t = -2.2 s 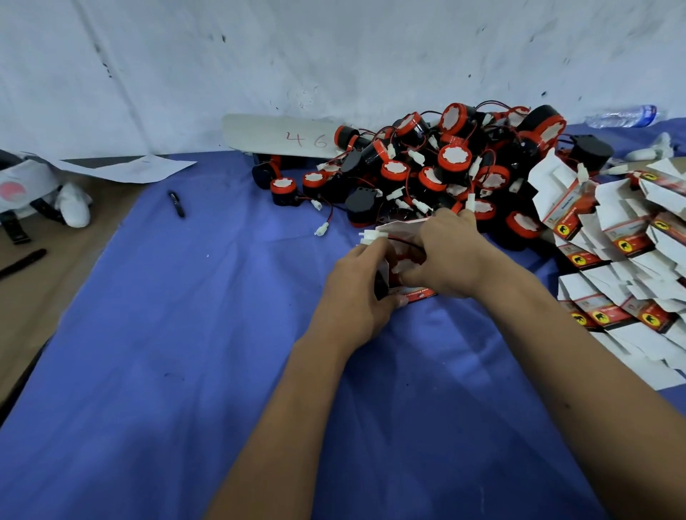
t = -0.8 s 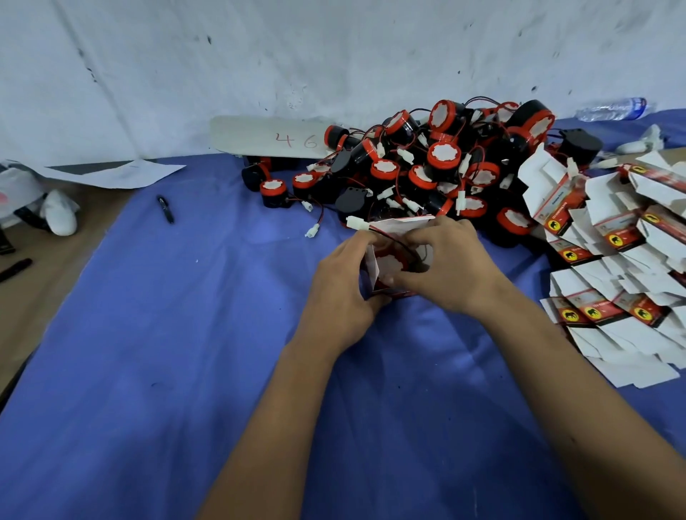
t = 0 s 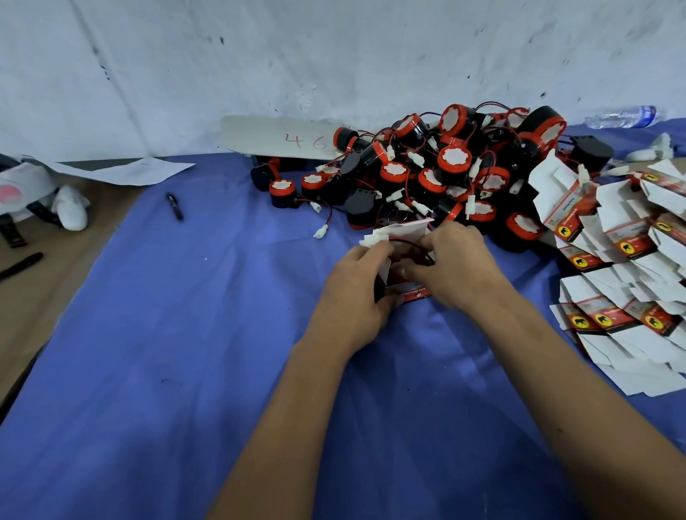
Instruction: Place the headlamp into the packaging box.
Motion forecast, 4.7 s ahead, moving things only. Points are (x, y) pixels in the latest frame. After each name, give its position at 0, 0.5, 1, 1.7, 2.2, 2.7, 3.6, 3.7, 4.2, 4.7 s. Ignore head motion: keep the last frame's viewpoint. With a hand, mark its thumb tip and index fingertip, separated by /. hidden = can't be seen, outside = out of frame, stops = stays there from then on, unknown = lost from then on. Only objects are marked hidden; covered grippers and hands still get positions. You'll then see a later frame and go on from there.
red and white packaging box: (402, 268) (411, 265) (410, 264) (403, 265) (397, 265) (396, 262) (392, 252) (391, 253) stops
left hand: (400, 294)/(405, 251) (383, 287)/(406, 247) (376, 287)/(387, 268) (374, 283)/(386, 258) (378, 277)/(385, 258) (384, 271)/(381, 228) (389, 280)/(378, 246) (389, 282)/(378, 242) (395, 291)/(377, 243) (393, 290)/(382, 245)
right hand: (401, 265)/(418, 269) (407, 257)/(423, 263) (428, 243)/(428, 236) (424, 233)/(410, 238) (425, 231)/(405, 241) (414, 247)/(402, 256) (402, 268)/(382, 260) (398, 265)/(387, 270) (393, 266)/(375, 272) (387, 276)/(400, 299)

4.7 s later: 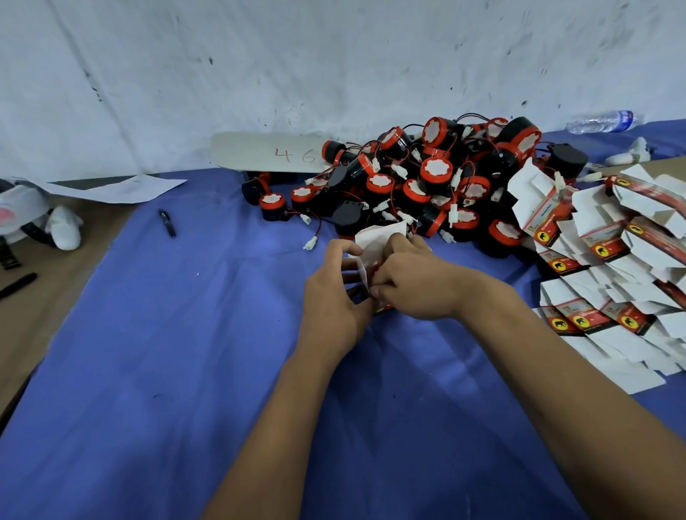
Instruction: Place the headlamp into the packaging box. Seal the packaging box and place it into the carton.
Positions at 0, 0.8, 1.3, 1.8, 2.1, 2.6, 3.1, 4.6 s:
red and white packaging box: (374, 268) (389, 279) (391, 281) (393, 282) (388, 285) (388, 295) (387, 298) (385, 290)
left hand: (379, 299)/(366, 256) (374, 303)/(380, 264) (394, 300)/(399, 270) (388, 272)/(391, 250) (375, 273)/(359, 251) (374, 287)/(381, 272) (363, 286)/(370, 270) (366, 282)/(376, 273)
right hand: (373, 286)/(385, 308) (424, 253)/(416, 243) (420, 248)/(415, 259) (406, 262)/(404, 269) (403, 277)/(418, 243) (392, 288)/(385, 270) (393, 288)/(386, 270) (407, 283)/(400, 278)

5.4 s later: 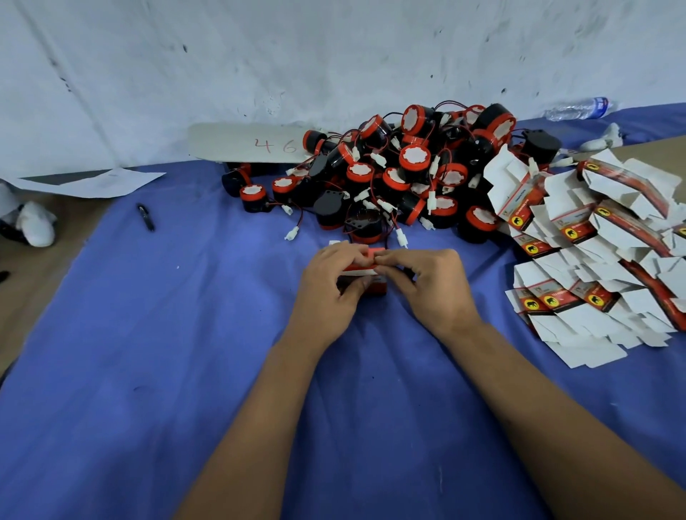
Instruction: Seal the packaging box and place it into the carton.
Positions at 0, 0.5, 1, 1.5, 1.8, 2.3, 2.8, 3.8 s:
red and white packaging box: (364, 270) (355, 265) (348, 256) (349, 256) (354, 257) (341, 260) (353, 263) (372, 276)
left hand: (366, 277)/(370, 262) (377, 284)/(326, 239) (372, 270)/(331, 234) (374, 268)/(334, 231) (375, 266)/(339, 230) (358, 269)/(326, 240) (366, 279)/(330, 231) (359, 287)/(366, 269)
right hand: (382, 265)/(376, 256) (368, 273)/(377, 273) (372, 260)/(372, 256) (377, 262)/(368, 243) (377, 258)/(370, 244) (361, 275)/(349, 247) (369, 266)/(354, 236) (377, 289)/(377, 281)

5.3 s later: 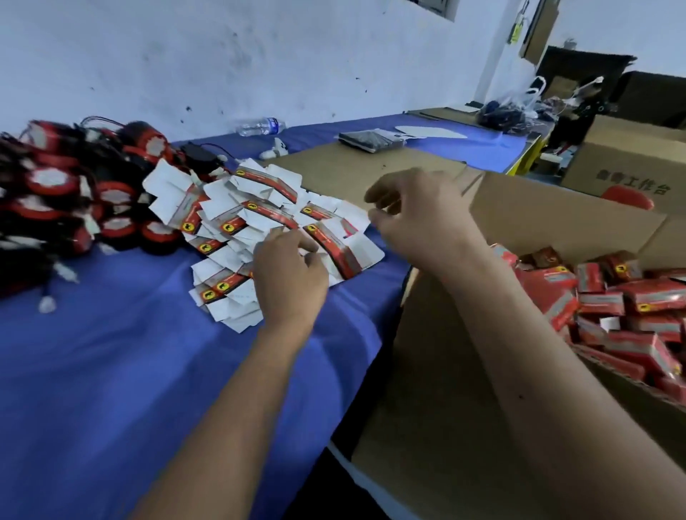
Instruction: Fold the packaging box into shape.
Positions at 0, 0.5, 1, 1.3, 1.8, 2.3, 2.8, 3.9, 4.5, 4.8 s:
red and white packaging box: (339, 249) (328, 238) (127, 221) outside outside outside outside outside (6, 312) outside
left hand: (305, 256)/(315, 252) (277, 284)/(267, 274) (73, 221)/(126, 229) outside outside outside outside outside outside outside
right hand: (375, 212)/(365, 200) (296, 260)/(344, 223) (89, 270)/(133, 213) outside outside outside outside outside (7, 286)/(8, 300) outside

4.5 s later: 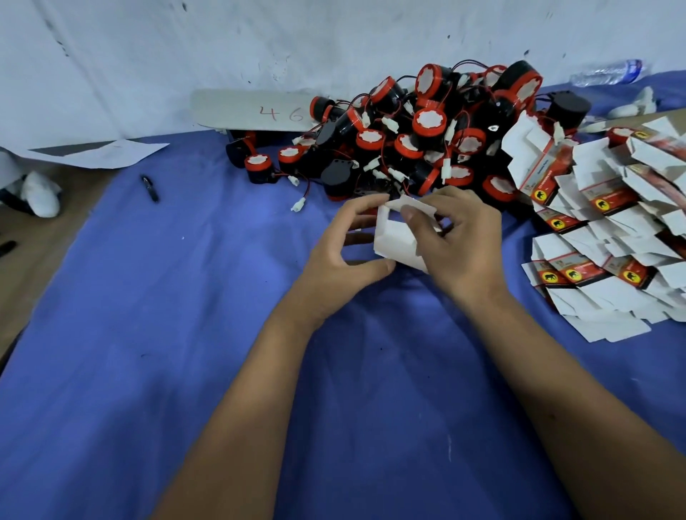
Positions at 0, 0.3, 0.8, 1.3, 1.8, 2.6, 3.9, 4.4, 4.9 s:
red and white packaging box: (405, 233) (384, 240) (372, 236) (376, 233) (381, 244) (367, 230) (387, 225) (384, 222) (379, 226)
left hand: (391, 262)/(387, 204) (385, 250)/(372, 199) (360, 227)/(366, 201) (371, 241)/(374, 203) (379, 241)/(388, 207) (343, 207)/(349, 194) (367, 247)/(372, 192) (349, 229)/(362, 196) (376, 228)/(362, 207)
right hand: (408, 210)/(403, 222) (393, 219)/(384, 221) (397, 221)/(383, 217) (377, 219)/(389, 217) (381, 210)/(429, 231) (386, 224)/(376, 205) (383, 234)/(392, 210) (373, 256)/(382, 242) (384, 274)/(380, 249)

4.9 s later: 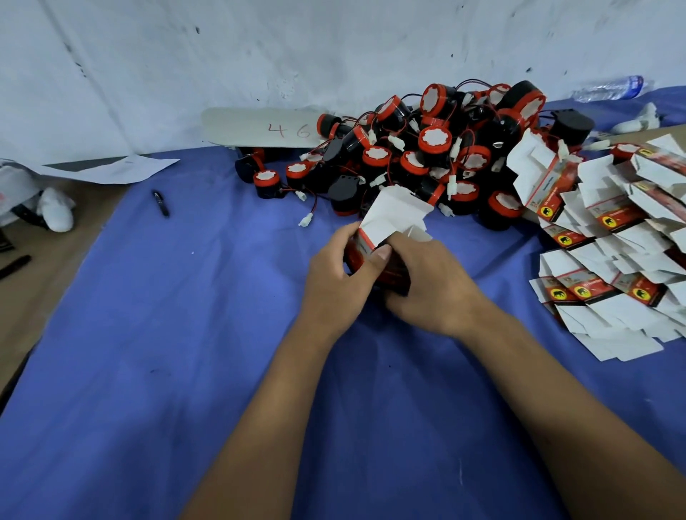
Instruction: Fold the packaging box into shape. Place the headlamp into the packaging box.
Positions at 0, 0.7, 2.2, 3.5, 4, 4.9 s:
red and white packaging box: (386, 242) (378, 243) (356, 254) (367, 256) (343, 251) (364, 255)
red and black wired headlamp: (502, 209) (502, 209) (502, 209) (444, 229) (408, 225) (368, 251)
left hand: (383, 245)/(370, 223) (364, 230)/(368, 201) (328, 254)/(339, 253) (336, 259)/(346, 242) (313, 260)/(313, 251) (338, 240)/(343, 260)
right hand: (391, 290)/(387, 266) (391, 257)/(378, 230) (398, 244)/(385, 255) (427, 254)/(424, 209) (385, 245)/(407, 201) (360, 267)/(370, 237)

